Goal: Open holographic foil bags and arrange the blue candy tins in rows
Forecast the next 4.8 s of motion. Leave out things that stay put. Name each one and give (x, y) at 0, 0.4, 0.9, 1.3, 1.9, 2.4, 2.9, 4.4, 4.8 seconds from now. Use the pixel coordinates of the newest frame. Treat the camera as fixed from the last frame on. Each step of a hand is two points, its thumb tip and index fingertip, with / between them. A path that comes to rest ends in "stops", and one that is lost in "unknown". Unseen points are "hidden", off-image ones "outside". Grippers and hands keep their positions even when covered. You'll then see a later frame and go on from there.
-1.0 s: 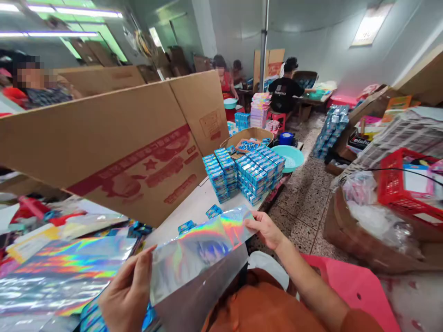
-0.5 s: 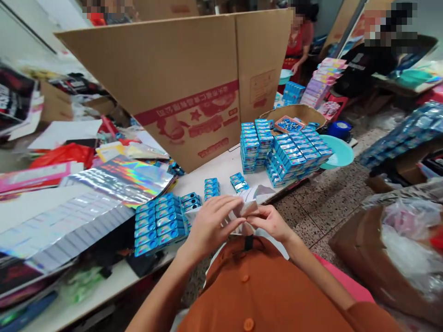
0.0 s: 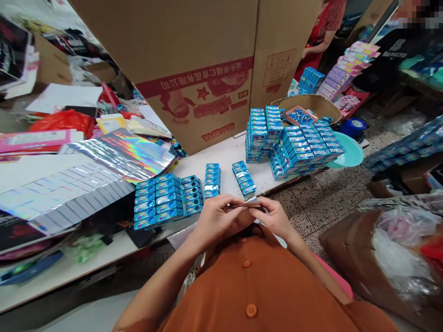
holographic foil sheet with white backing: (242, 208) (242, 213) (237, 214) (231, 229) (228, 231) (226, 239) (229, 241) (197, 168) (197, 168)
left hand: (243, 207)/(245, 206) (241, 209)/(244, 210) (238, 207)/(239, 205) (233, 204)/(237, 205) (228, 203)/(231, 207) (226, 214)/(231, 209) (233, 210)/(226, 204) (243, 173)/(242, 172) (249, 174)/(247, 178)
right hand: (250, 211)/(245, 207) (252, 207)/(249, 208) (249, 205)/(241, 199) (244, 210)/(236, 202) (237, 209)/(230, 202) (236, 211)/(228, 200) (240, 216)/(231, 211) (261, 169)/(262, 171) (258, 171)/(259, 174)

